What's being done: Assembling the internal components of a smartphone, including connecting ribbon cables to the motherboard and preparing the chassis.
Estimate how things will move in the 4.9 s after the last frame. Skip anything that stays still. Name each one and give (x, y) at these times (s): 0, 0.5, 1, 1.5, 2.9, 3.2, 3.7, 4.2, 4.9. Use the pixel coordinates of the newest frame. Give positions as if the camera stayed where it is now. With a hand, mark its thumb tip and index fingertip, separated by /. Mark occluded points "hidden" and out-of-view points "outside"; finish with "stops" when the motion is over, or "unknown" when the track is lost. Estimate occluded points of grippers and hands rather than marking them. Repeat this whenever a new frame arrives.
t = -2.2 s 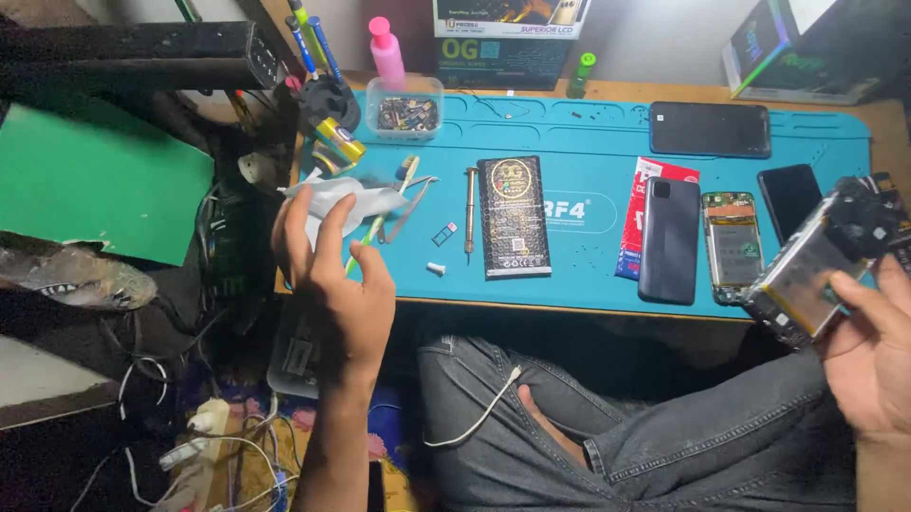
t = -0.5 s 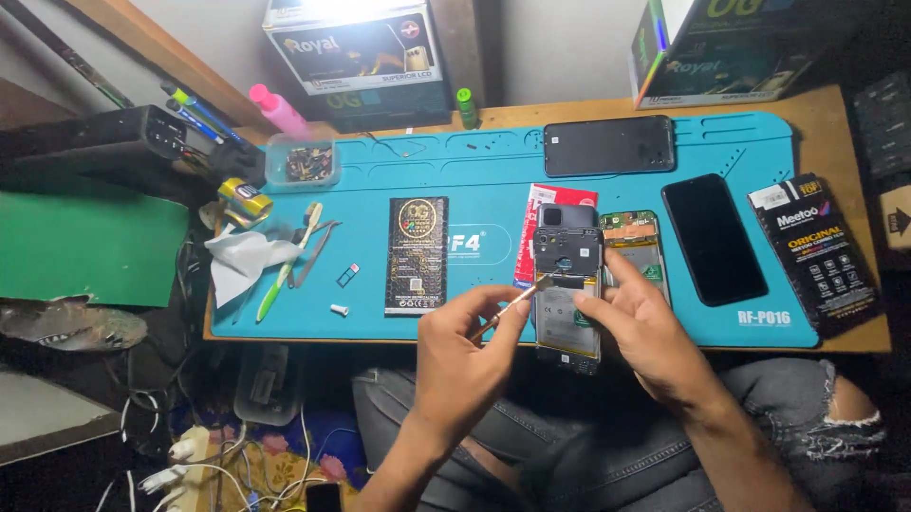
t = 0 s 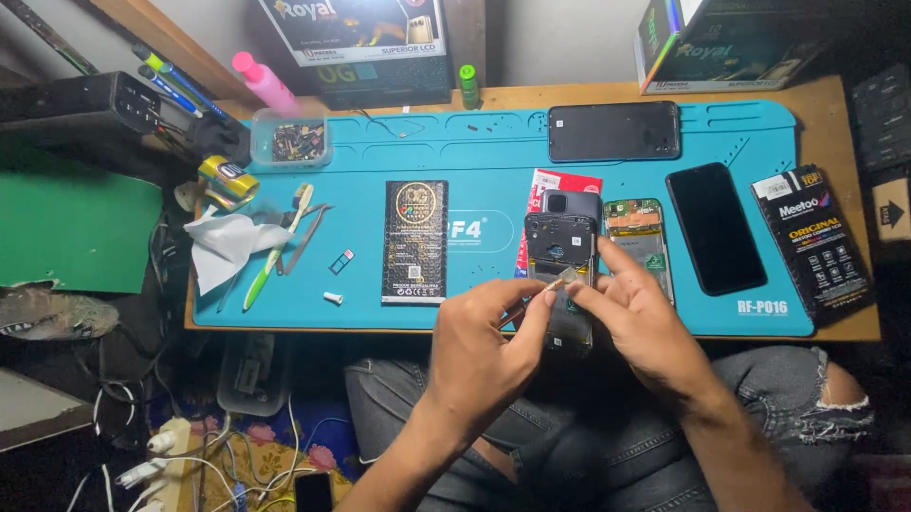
opened smartphone chassis with exposed battery: (561, 279) (572, 281) (574, 283) (572, 285) (587, 311) (573, 314) (565, 318) (569, 310) (573, 307)
small metal precision screwdriver: (532, 300) (554, 291) (564, 290) (561, 291) (437, 243) (480, 290) (512, 323) (531, 309) (538, 309)
left hand: (549, 295)/(551, 293) (570, 311)/(557, 286) (554, 302)/(549, 302) (568, 298)/(543, 305) (448, 242)/(438, 235) (492, 294)/(502, 283) (524, 317)/(533, 311) (537, 307)/(518, 323) (538, 322)/(532, 301)
right hand: (566, 284)/(558, 230) (574, 286)/(565, 225) (573, 287)/(566, 228) (571, 286)/(565, 229) (596, 308)/(590, 257) (579, 310)/(581, 251) (569, 318)/(567, 255) (569, 313)/(568, 252) (572, 306)/(571, 243)

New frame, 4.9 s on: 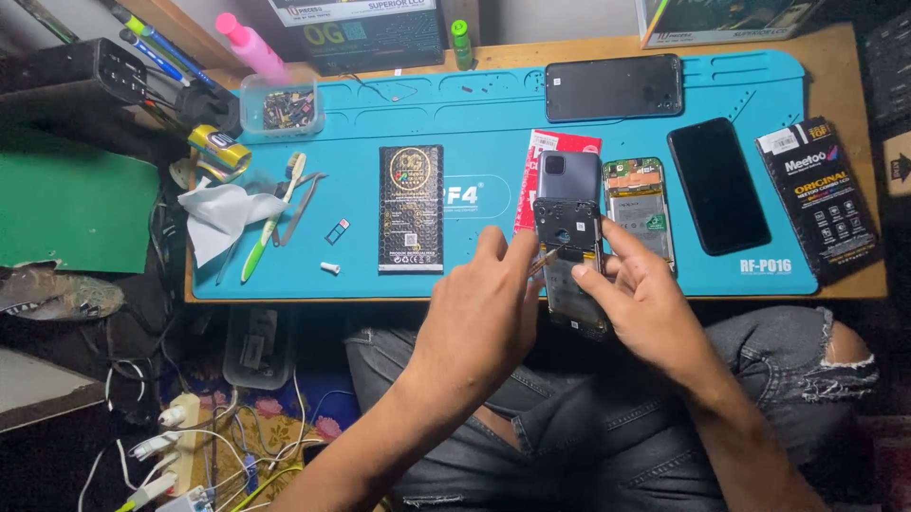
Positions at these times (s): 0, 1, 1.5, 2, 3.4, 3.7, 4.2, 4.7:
small metal precision screwdriver: (534, 269) (459, 229) (431, 214) (448, 223) (516, 261) (514, 260) (507, 254) (514, 250)
left hand: (535, 281)/(528, 261) (446, 206)/(440, 212) (444, 230)/(424, 211) (445, 232)/(453, 188) (510, 269)/(504, 270) (505, 278)/(502, 263) (504, 268)/(496, 272) (436, 200)/(435, 206)
right hand: (570, 268)/(568, 205) (580, 267)/(586, 203) (582, 265)/(587, 203) (573, 267)/(578, 207) (565, 271)/(563, 212) (562, 268)/(561, 208) (562, 267)/(562, 206) (569, 266)/(571, 202)

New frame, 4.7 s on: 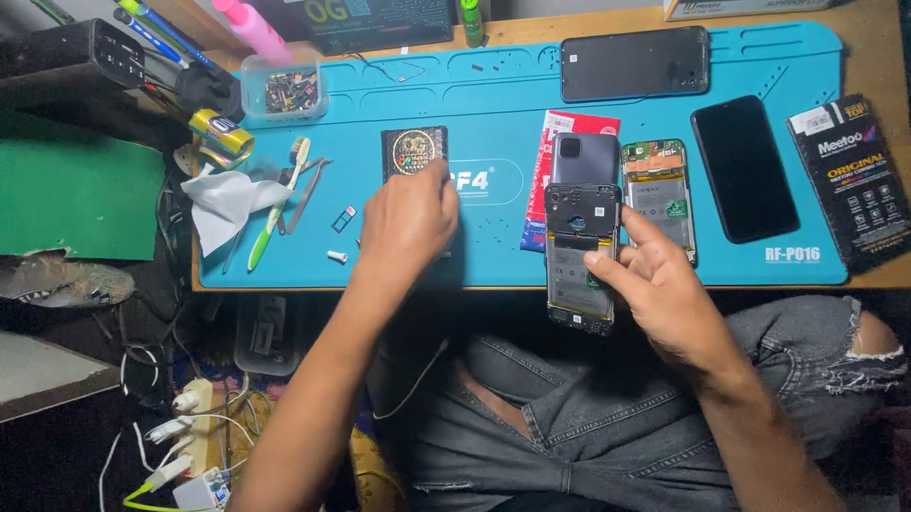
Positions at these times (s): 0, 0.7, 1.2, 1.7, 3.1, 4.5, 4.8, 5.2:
opened smartphone chassis with exposed battery: (582, 259) (573, 262) (578, 264) (582, 260) (574, 260) (575, 266) (578, 277) (570, 278)
small metal precision screwdriver: (528, 240) (543, 233) (556, 236) (565, 228) (555, 221) hidden (458, 347) (513, 263)
left hand: (445, 187)/(444, 193) (543, 237)/(550, 233) (551, 245)/(561, 241) (558, 246)/(555, 229) (560, 228)/(527, 252) (534, 432)/(561, 434) (468, 381)/(476, 283) (532, 259)/(535, 258)
right hand: (585, 256)/(587, 189) (570, 265)/(569, 200) (570, 266)/(569, 202) (573, 262)/(575, 192) (566, 263)/(561, 204) (582, 261)/(575, 208) (584, 272)/(576, 213) (574, 285)/(571, 216)

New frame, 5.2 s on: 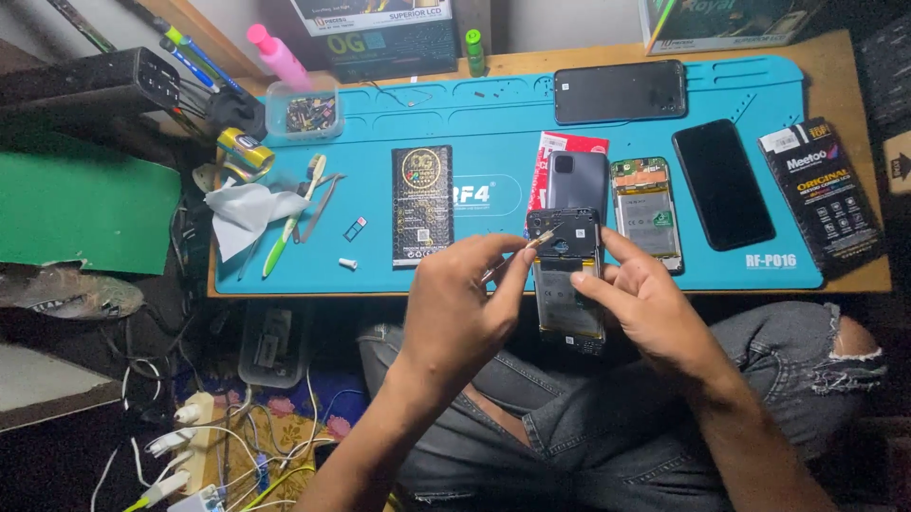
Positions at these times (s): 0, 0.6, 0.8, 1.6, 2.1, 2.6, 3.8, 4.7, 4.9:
opened smartphone chassis with exposed battery: (567, 279) (564, 274) (568, 268) (565, 268) (566, 267) (565, 240) (539, 236) stops
small metal precision screwdriver: (514, 257) (530, 239) (537, 236) (537, 236) (533, 237) (444, 194) (485, 218) (491, 203) (492, 204)
left hand: (531, 253)/(534, 254) (522, 253)/(535, 242) (532, 240)/(522, 256) (531, 240)/(521, 252) (540, 247)/(526, 245) (454, 200)/(455, 189) (495, 219)/(500, 212) (479, 207)/(483, 228) (486, 210)/(484, 220)
right hand: (570, 283)/(567, 222) (564, 276)/(560, 216) (568, 273)/(563, 211) (561, 274)/(561, 209) (564, 270)/(564, 206) (572, 234)/(581, 185) (532, 236)/(533, 179) (544, 235)/(538, 177) (545, 236)/(540, 175)

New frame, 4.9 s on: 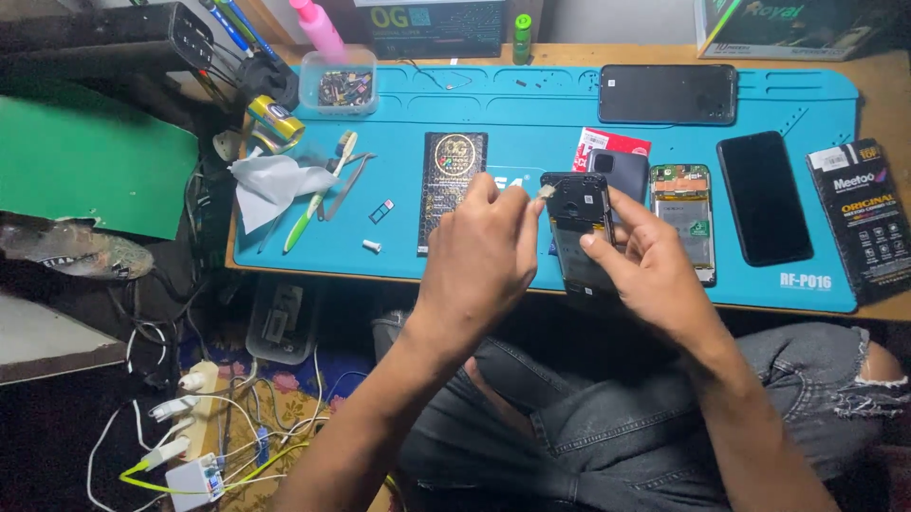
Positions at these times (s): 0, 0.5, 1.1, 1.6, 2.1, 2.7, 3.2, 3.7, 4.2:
opened smartphone chassis with exposed battery: (581, 239) (583, 238) (587, 237) (602, 233) (610, 231) (595, 236) stops
small metal precision screwdriver: (538, 199) (533, 205) (536, 205) (491, 186) (505, 197) (528, 214) (531, 213) (535, 210) (539, 209)
left hand: (532, 204)/(527, 215) (542, 223)/(526, 206) (548, 207)/(531, 207) (494, 191)/(492, 187) (483, 173)/(478, 176) (532, 218)/(536, 210) (525, 224)/(531, 218) (527, 221)/(538, 211) (528, 213)/(526, 234)
right hand: (582, 237)/(583, 174) (581, 236)/(584, 174) (582, 238)/(585, 175) (598, 228)/(610, 167) (610, 229)/(622, 169) (595, 233)/(602, 174) (589, 236)/(595, 176) stops

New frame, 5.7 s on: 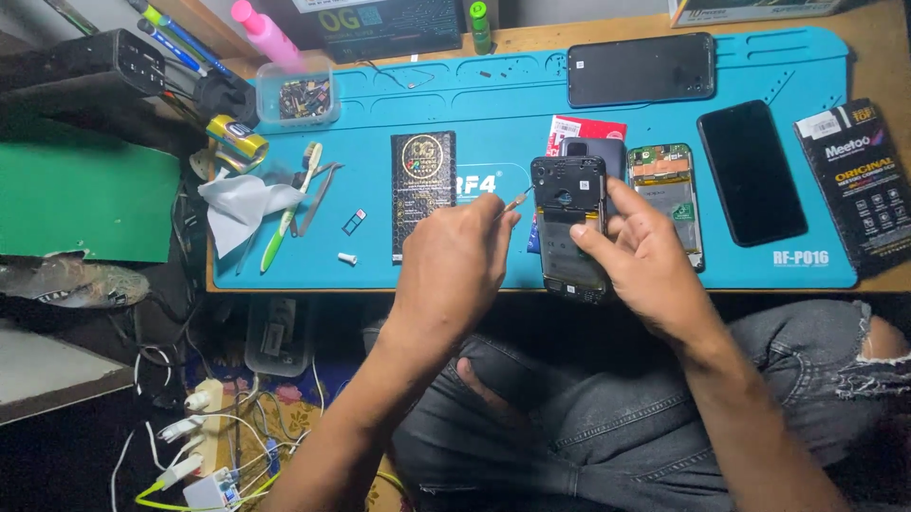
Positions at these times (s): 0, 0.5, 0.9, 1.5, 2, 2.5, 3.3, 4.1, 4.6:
opened smartphone chassis with exposed battery: (571, 229) (585, 228) (588, 227) (570, 237) (570, 238) (570, 237) (569, 235) (578, 238) (560, 259)
small metal precision screwdriver: (508, 208) (502, 206) (497, 205) (489, 204) (496, 204) (505, 195) (504, 193) hidden hidden
left hand: (504, 216)/(498, 223) (449, 186)/(442, 194) (444, 175)/(443, 171) (498, 200)/(503, 197) (494, 219)/(497, 198) (504, 203)/(486, 218) (499, 207)/(493, 209) (456, 186)/(452, 192) (531, 233)/(546, 177)
right hand: (566, 227)/(570, 162) (581, 227)/(592, 160) (583, 226)/(595, 161) (564, 235)/(570, 169) (567, 239)/(566, 174) (569, 236)/(569, 171) (566, 232)/(565, 169) (584, 233)/(588, 177) (557, 254)/(556, 189)

